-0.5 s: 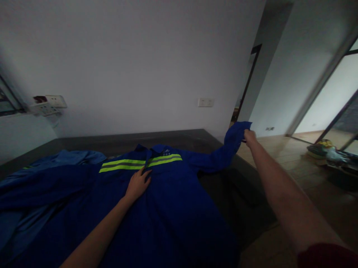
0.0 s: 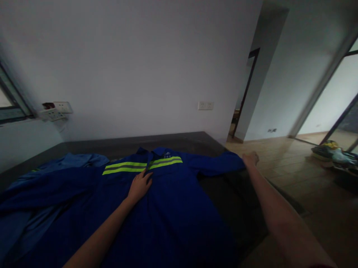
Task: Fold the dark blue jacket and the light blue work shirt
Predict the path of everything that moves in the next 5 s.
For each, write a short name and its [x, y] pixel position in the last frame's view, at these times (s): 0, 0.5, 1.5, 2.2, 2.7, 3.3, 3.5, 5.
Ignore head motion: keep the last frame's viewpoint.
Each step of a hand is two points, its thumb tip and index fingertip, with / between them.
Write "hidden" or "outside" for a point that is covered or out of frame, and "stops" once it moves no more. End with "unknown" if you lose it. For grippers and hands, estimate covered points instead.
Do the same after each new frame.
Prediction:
dark blue jacket with reflective stripes: [151, 211] [153, 212] [147, 242] [149, 239] [149, 234] [152, 228] [151, 225] [151, 228]
left hand: [151, 178]/[153, 172] [152, 179]/[153, 173] [146, 197]/[148, 188] [143, 176]/[144, 172] [141, 162]/[139, 160] [132, 154]/[133, 151] [130, 146]/[131, 143] [135, 156]/[134, 152]
right hand: [238, 151]/[240, 147] [171, 183]/[170, 173] [180, 195]/[180, 193] [165, 176]/[164, 174] [161, 159]/[162, 155] [172, 154]/[171, 149] [171, 147]/[171, 143] [163, 150]/[160, 147]

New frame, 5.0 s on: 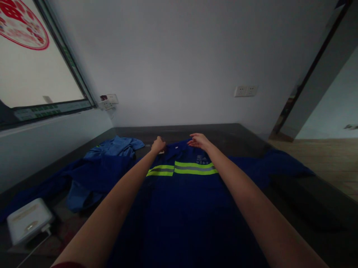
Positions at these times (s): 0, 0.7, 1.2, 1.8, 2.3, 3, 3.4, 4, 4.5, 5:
dark blue jacket with reflective stripes: [179, 212] [182, 212] [182, 214] [179, 215] [180, 216] [182, 199] [181, 199] [181, 202] [181, 203] [183, 199]
left hand: [165, 144]/[165, 140] [174, 159]/[179, 158] [173, 166]/[181, 162] [169, 170]/[176, 166] [147, 178]/[148, 169] [151, 159]/[152, 154] [147, 177]/[148, 168] [146, 180]/[148, 170] [168, 168]/[173, 165] [179, 160]/[182, 155]
right hand: [193, 140]/[189, 136] [192, 156]/[186, 156] [196, 155]/[189, 156] [193, 164]/[182, 158] [218, 181]/[220, 169] [218, 161]/[219, 154] [210, 178]/[209, 167] [216, 187]/[213, 173] [191, 166]/[188, 165] [189, 161]/[185, 158]

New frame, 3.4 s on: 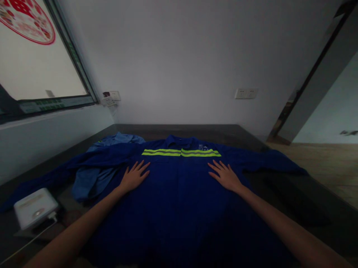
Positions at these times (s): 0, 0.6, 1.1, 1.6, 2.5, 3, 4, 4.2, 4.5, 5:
left hand: [149, 172]/[149, 163] [147, 174]/[149, 165] [169, 163]/[174, 161] [179, 157]/[182, 152] [179, 159]/[182, 152] [177, 162]/[179, 160] [180, 160]/[181, 161] stops
right hand: [209, 174]/[208, 164] [214, 182]/[212, 170] [191, 162]/[188, 161] [189, 158]/[186, 155] [187, 155]/[183, 152] [180, 165]/[183, 159] [186, 159]/[184, 157] stops

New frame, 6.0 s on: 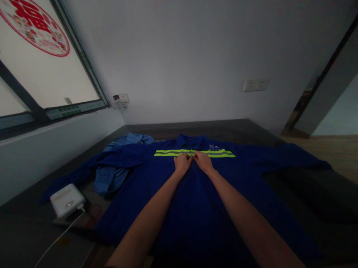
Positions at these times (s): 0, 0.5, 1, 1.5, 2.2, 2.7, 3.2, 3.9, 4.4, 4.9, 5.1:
dark blue jacket with reflective stripes: [191, 190] [192, 191] [192, 191] [192, 190] [193, 191] [192, 191] [192, 190] [193, 180] stops
left hand: [192, 157]/[191, 160] [190, 156]/[190, 158] [190, 158]/[190, 158] [191, 158]/[190, 159] [189, 156]/[190, 157] [189, 158]/[189, 156] [186, 175]/[186, 166] [188, 160]/[188, 154] [186, 159]/[190, 159] [191, 163]/[192, 161] [191, 164]/[191, 162]
right hand: [195, 157]/[194, 158] [194, 157]/[193, 158] [194, 155]/[194, 156] [193, 154]/[193, 156] [196, 155]/[195, 154] [195, 159]/[192, 161] [208, 181]/[210, 169] [208, 163]/[208, 155] [191, 167]/[195, 162] [199, 161]/[197, 158] [200, 158]/[198, 158]

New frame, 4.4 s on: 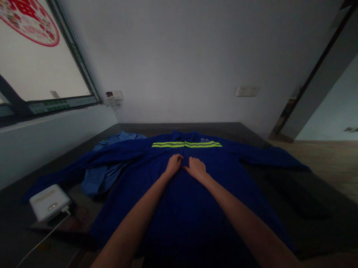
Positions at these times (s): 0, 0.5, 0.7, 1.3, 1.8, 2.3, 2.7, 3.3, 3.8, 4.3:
left hand: [180, 159]/[184, 159] [185, 163]/[185, 161] stops
right hand: [185, 167]/[189, 162] [192, 161]/[190, 158] [193, 159]/[192, 158] [191, 160]/[188, 157] [192, 160]/[188, 158] [189, 161]/[187, 161] [189, 161]/[188, 161] [188, 162]/[188, 163] [188, 158]/[190, 160] [188, 157]/[190, 159]

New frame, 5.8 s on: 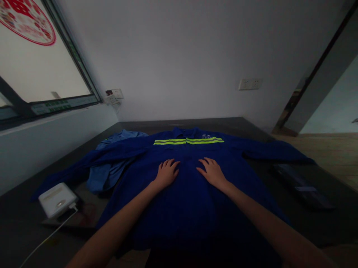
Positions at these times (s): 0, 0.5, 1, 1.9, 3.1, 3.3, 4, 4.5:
dark blue jacket with reflective stripes: [188, 177] [189, 177] [189, 168] [188, 172] stops
left hand: [178, 170]/[180, 162] [177, 166]/[180, 159] [179, 154]/[182, 149] [178, 163]/[185, 159] [191, 167]/[189, 167] [190, 167]/[189, 166] [190, 163]/[189, 163] [189, 162]/[190, 162]
right hand: [197, 168]/[198, 160] [197, 166]/[198, 158] [196, 155]/[197, 149] [186, 170]/[189, 162] [203, 164]/[200, 160] [200, 162]/[199, 161] [198, 157]/[196, 158] [197, 163]/[190, 160]

